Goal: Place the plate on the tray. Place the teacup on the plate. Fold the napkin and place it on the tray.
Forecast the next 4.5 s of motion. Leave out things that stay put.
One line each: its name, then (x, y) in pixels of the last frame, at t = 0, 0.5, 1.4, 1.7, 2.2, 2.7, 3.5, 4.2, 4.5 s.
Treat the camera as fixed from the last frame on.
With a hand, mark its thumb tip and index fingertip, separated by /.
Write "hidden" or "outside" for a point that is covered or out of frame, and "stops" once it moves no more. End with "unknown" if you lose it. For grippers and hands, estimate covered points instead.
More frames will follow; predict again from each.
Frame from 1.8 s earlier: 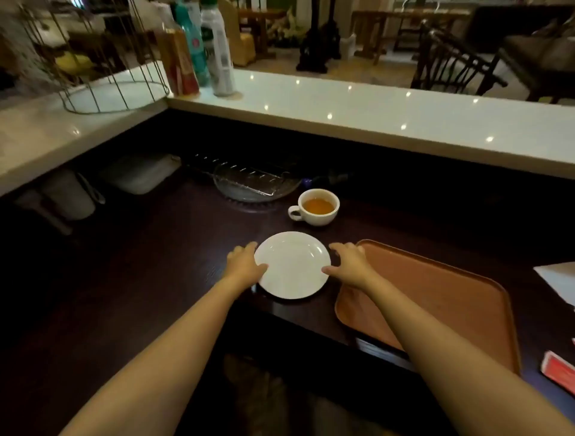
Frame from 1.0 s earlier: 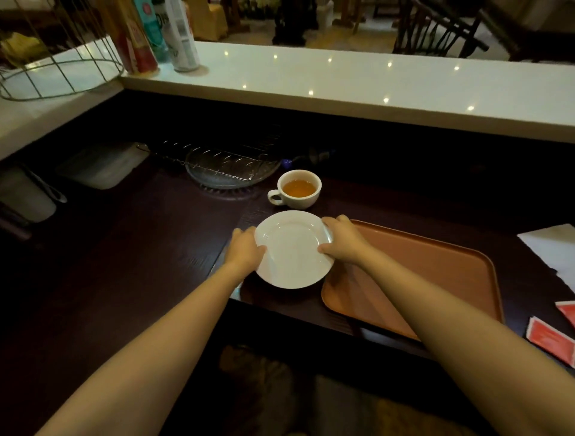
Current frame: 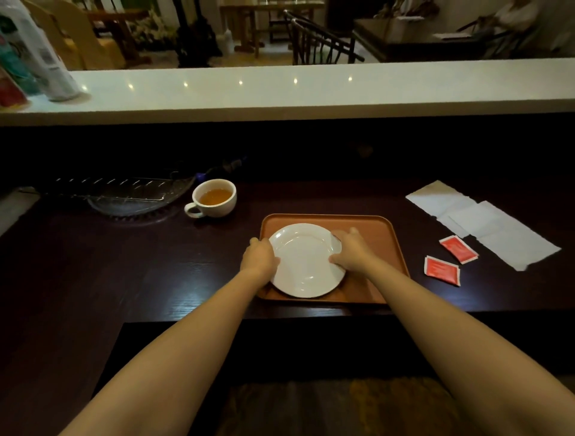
white teacup with tea: (214, 198) (214, 198) (215, 196) (218, 199) (269, 217) (310, 246) (296, 247) stops
white paper napkin: (507, 235) (507, 235) (507, 235) (507, 235) (507, 235) (507, 235) (507, 235) (499, 230) (486, 228)
left hand: (276, 257)/(267, 247) (247, 239)/(236, 235) (213, 217)/(201, 190) (216, 220)/(202, 191) (267, 241)/(251, 205) (310, 272)/(294, 230) (337, 198)/(332, 181) (534, 253)/(519, 234) (533, 252)/(519, 245)
right hand: (330, 258)/(333, 229) (303, 234)/(310, 208) (217, 213)/(230, 188) (220, 215)/(233, 189) (271, 237)/(284, 205) (313, 272)/(322, 232) (373, 247)/(378, 219) (549, 261)/(537, 240) (548, 249)/(539, 244)

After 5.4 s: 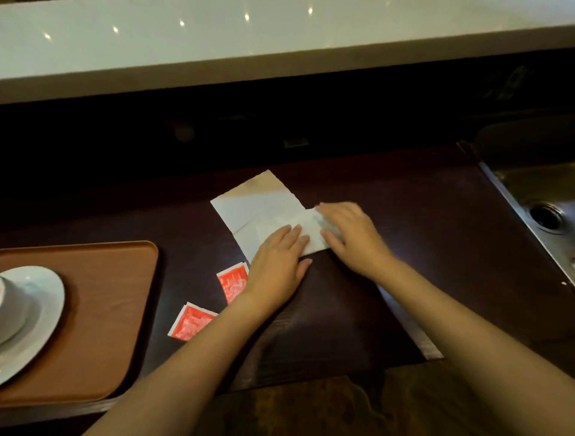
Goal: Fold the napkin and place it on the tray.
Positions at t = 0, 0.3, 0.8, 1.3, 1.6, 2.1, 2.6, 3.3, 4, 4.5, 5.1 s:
white paper napkin: (305, 230) (301, 229) (306, 207) (189, 252) (142, 289) (127, 287) (117, 293) stops
white paper napkin: (255, 209) (255, 209) (255, 209) (255, 209) (255, 209) (255, 209) (284, 223) (299, 233) (288, 224) (288, 230) (210, 226)
left hand: (311, 255)/(308, 229) (310, 249)/(306, 229) (288, 218)/(295, 219) (153, 283)/(152, 263) (90, 320)/(80, 302) (84, 323)/(79, 298) (275, 283)/(270, 237) (275, 244)/(277, 243) (283, 254)/(284, 224) (299, 261)/(282, 232) (165, 248)/(173, 237)
right hand: (324, 231)/(318, 207) (332, 246)/(324, 238) (308, 202)/(308, 198) (176, 224)/(176, 225) (131, 254)/(135, 255) (150, 243)/(154, 224) (282, 273)/(283, 240) (311, 238)/(303, 222) (285, 256)/(285, 224) (326, 246)/(321, 237) (195, 199)/(202, 204)

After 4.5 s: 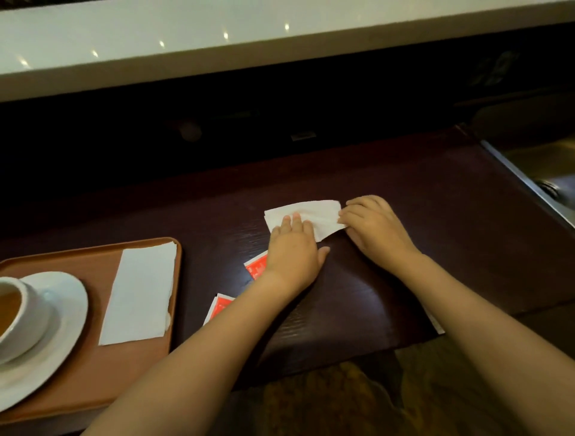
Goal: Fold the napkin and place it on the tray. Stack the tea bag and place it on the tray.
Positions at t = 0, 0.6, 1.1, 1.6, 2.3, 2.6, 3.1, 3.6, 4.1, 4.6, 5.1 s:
white paper napkin: (305, 218) (233, 212) (158, 273) (137, 277) (140, 283) stops
red tea bag packet: (257, 265) (257, 265) (257, 265) (257, 265) (263, 269) (219, 286) (220, 313) (221, 295) (226, 288) (122, 333) (99, 377)
red tea bag packet: (218, 307) (218, 307) (218, 307) (218, 307) (229, 313) (223, 322) (221, 322) (222, 294) (227, 283) (124, 326) (103, 372)
left hand: (324, 245)/(303, 219) (200, 231)/(207, 221) (110, 309)/(98, 283) (142, 314)/(123, 273) (243, 326)/(229, 262) (216, 283)/(213, 259) (225, 319)/(221, 281) (214, 293)/(224, 280) (220, 280)/(226, 254) (124, 314)/(129, 293) (108, 361)/(110, 329)
right hand: (349, 228)/(343, 220) (227, 180)/(233, 185) (152, 241)/(160, 239) (194, 235)/(211, 215) (270, 285)/(281, 263) (223, 302)/(239, 266) (241, 322)/(232, 289) (242, 290)/(240, 288) (244, 289)/(234, 251) (157, 335)/(147, 282) (124, 385)/(125, 338)

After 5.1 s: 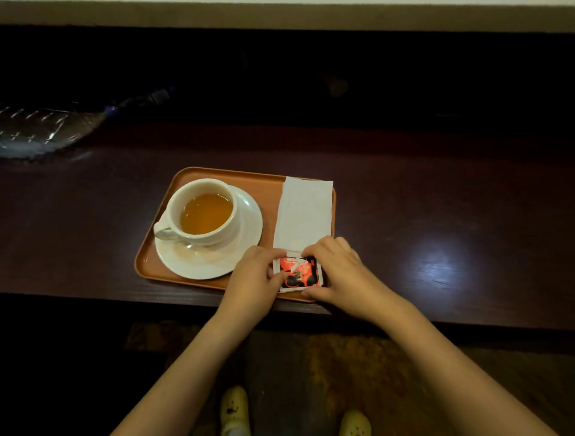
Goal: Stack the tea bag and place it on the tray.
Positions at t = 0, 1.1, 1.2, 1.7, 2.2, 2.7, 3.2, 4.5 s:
red tea bag packet: (298, 274) (286, 277) (286, 277) (286, 277) (286, 277) (286, 277) (286, 277) (281, 283)
red tea bag packet: (298, 271) (287, 274) (287, 274) (287, 274) (287, 274) (287, 274) (287, 274) (283, 281)
left hand: (286, 266)/(285, 243) (173, 245)/(155, 218) (172, 244)/(158, 216) (167, 223)/(165, 198) (160, 180)/(181, 193) (164, 172)/(184, 186) (276, 221)/(281, 190) (281, 284)/(292, 259)
right hand: (299, 287)/(299, 253) (231, 232)/(235, 188) (221, 236)/(225, 193) (209, 235)/(230, 200) (238, 241)/(257, 221) (236, 235)/(258, 217) (311, 237)/(309, 218) (307, 278)/(314, 256)

